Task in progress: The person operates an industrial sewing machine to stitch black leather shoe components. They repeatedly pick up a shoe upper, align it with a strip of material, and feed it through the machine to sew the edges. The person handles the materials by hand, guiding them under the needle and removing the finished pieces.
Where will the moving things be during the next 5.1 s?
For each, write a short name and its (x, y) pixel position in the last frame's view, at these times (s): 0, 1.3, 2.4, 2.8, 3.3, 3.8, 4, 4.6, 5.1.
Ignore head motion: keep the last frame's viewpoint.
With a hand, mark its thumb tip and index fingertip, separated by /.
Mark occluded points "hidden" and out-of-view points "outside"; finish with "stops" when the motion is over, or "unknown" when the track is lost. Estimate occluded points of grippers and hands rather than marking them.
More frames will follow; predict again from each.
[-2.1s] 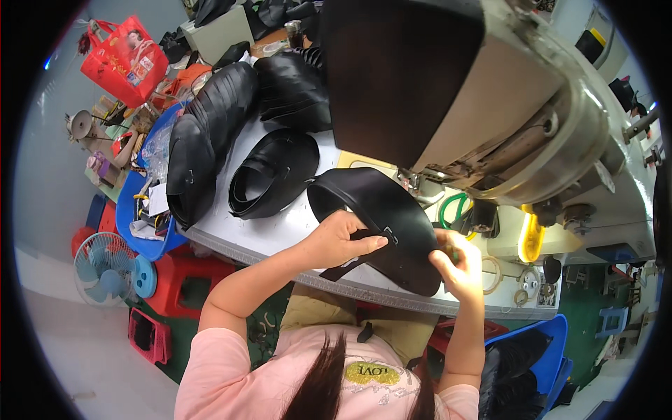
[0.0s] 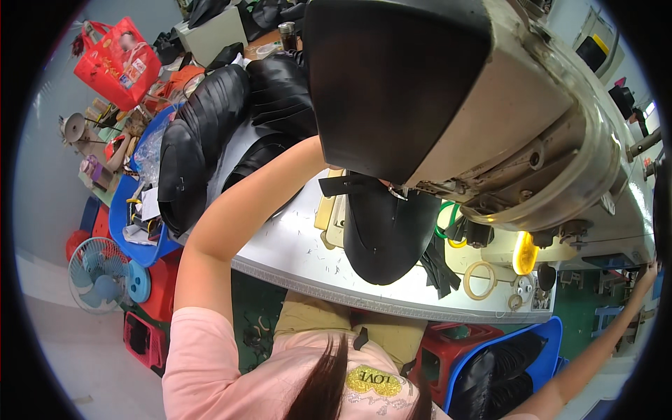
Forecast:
black leather shoe upper with strap: (386, 226) (389, 229) (385, 237) (389, 231) (343, 246) (330, 252) (316, 235) (320, 239) (330, 239)
small thread snips: hidden hidden hidden hidden (391, 279) (352, 287) (414, 263) (398, 273) (386, 281)
left hand: (398, 193)/(407, 175) (396, 198)/(405, 176) (394, 209)/(399, 182) (394, 196)/(404, 177) (334, 276)/(350, 253) (321, 283)/(317, 277) (295, 256)/(292, 243) (294, 267)/(311, 252) (320, 273)/(331, 257)
right hand: (653, 256)/(656, 252) (539, 289)/(540, 274) (594, 269)/(590, 263) (583, 289)/(577, 279) (396, 280)/(390, 276) (359, 291)/(363, 281) (401, 283)/(413, 258) (393, 273)/(392, 276) (362, 280)/(366, 289)

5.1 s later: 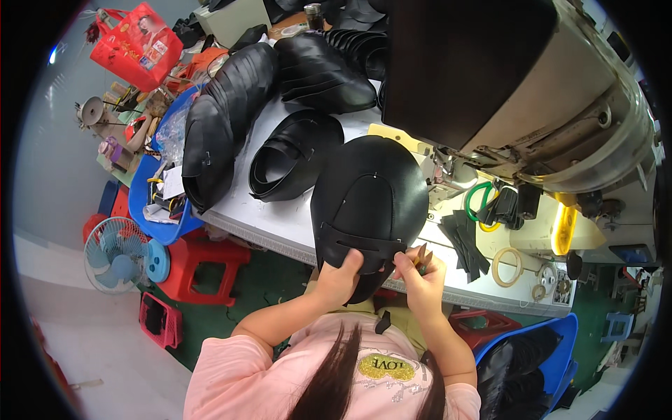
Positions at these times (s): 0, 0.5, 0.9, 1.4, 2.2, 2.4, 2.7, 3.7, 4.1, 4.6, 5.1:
black leather shoe upper with strap: (369, 213) (374, 217) (393, 223) (409, 232) (409, 234) (418, 217) (439, 208) (440, 213) (443, 206) stops
left hand: (356, 246)/(368, 231) (367, 250)/(367, 229) (377, 266)/(382, 251) (384, 270)/(397, 261) (385, 267)/(397, 257) (395, 232)/(408, 224) (413, 189)/(429, 183) (422, 179)/(432, 173) (417, 166)/(422, 164) (422, 166)/(429, 163) (418, 168)/(424, 164)
right hand: (398, 257)/(401, 267) (393, 256)/(410, 225) (403, 265)/(407, 228) (409, 268)/(408, 231) (412, 259)/(409, 223) (427, 223)/(427, 199) (452, 215)/(464, 210) (462, 200)/(472, 212) (619, 278)/(617, 273) (622, 267)/(625, 264) (619, 271)/(624, 265)

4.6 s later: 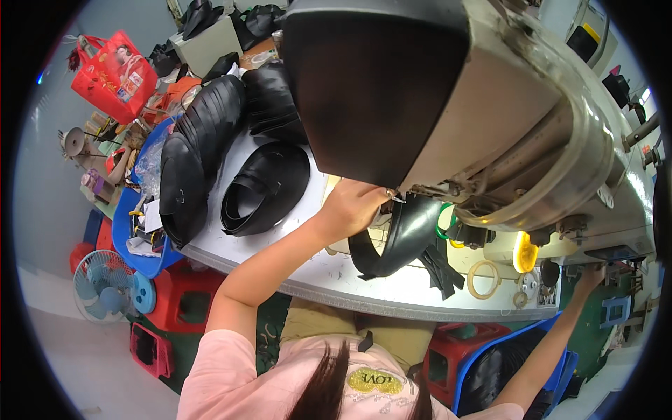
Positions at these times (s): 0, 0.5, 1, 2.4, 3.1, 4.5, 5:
black leather shoe upper with strap: (404, 231) (404, 230) (405, 235) (398, 240) (308, 280) (268, 191) (268, 191)
black leather shoe upper with strap: (183, 189) (183, 189) (183, 189) (183, 189) (183, 189) (179, 192) (207, 223)
small thread snips: hidden hidden hidden hidden (346, 246) (452, 269) (461, 266)
left hand: (381, 195)/(387, 192) (378, 197)/(382, 193) (382, 205)/(389, 200) (369, 207)/(382, 200) (317, 252)/(317, 243) (150, 209)/(156, 207) (164, 254)/(179, 234)
right hand: (608, 259)/(611, 256) (604, 266)/(609, 258) (545, 289)/(543, 277) (562, 287)/(564, 277) (351, 253)/(360, 248) (445, 265)/(448, 265) (452, 262)/(457, 264)

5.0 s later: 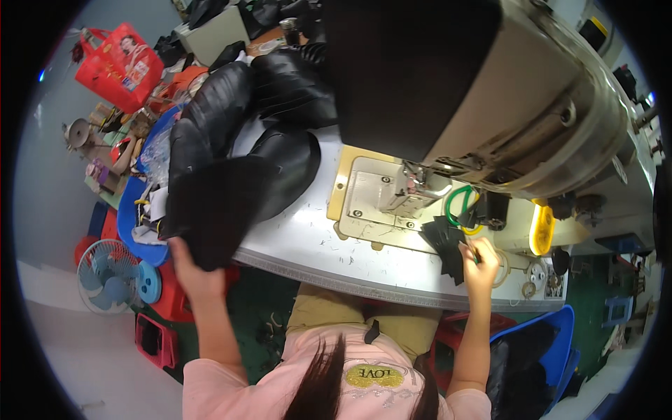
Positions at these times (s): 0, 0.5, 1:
black leather shoe upper with strap: (215, 208) (373, 241) (374, 242)
small thread snips: (472, 252) (405, 282) (406, 286)
left hand: (171, 238)/(186, 218) (359, 251)/(377, 258) (378, 264)/(380, 252)
right hand: (463, 247)/(468, 250) (385, 276)/(383, 283) (387, 279)/(386, 285)

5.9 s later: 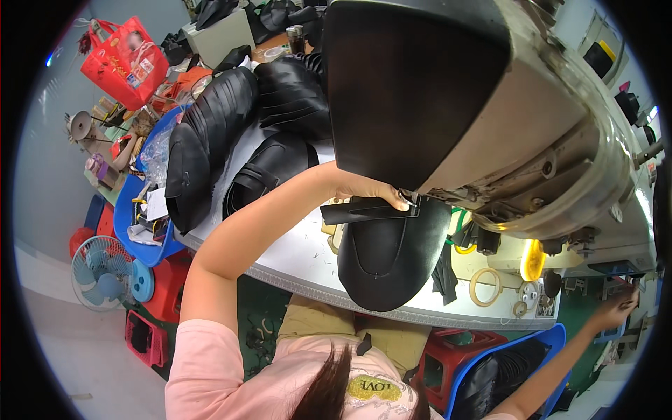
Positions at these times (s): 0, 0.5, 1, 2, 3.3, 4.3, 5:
black leather shoe upper with strap: (391, 247) (392, 248) (406, 244) (345, 242) (354, 245) (368, 253) (386, 263)
small thread snips: hidden hidden hidden (447, 292) (412, 283) hidden hidden
left hand: (405, 213)/(410, 201) (397, 206)/(408, 190) (399, 205)/(408, 185) (316, 260)/(319, 234) (324, 267)/(350, 259) (357, 286)/(360, 266) (367, 297)/(375, 291)
right hand: (622, 286)/(628, 280) (648, 266)/(648, 266) (562, 293)/(568, 283) (428, 302)/(433, 276) (382, 285)/(396, 279) (386, 293)/(391, 256) (392, 290)/(392, 258)

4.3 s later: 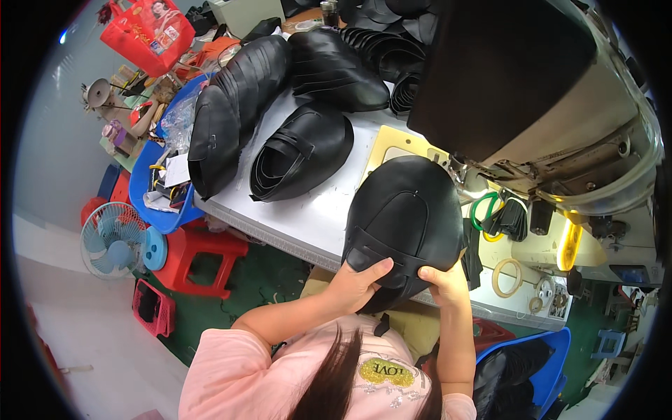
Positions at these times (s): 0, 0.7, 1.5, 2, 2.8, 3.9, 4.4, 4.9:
black leather shoe upper with strap: (403, 229) (422, 241) (418, 241) (431, 213) (443, 222) (449, 212) stops
left hand: (390, 262)/(393, 242) (399, 274)/(409, 268) (393, 271)/(408, 264) (413, 219)/(430, 213) (431, 189)/(445, 185) (431, 176)/(437, 175) stops
right hand: (419, 272)/(425, 235) (425, 269)/(427, 237) (422, 265)/(424, 231) (448, 219)/(454, 197) (464, 211)/(474, 218) unknown

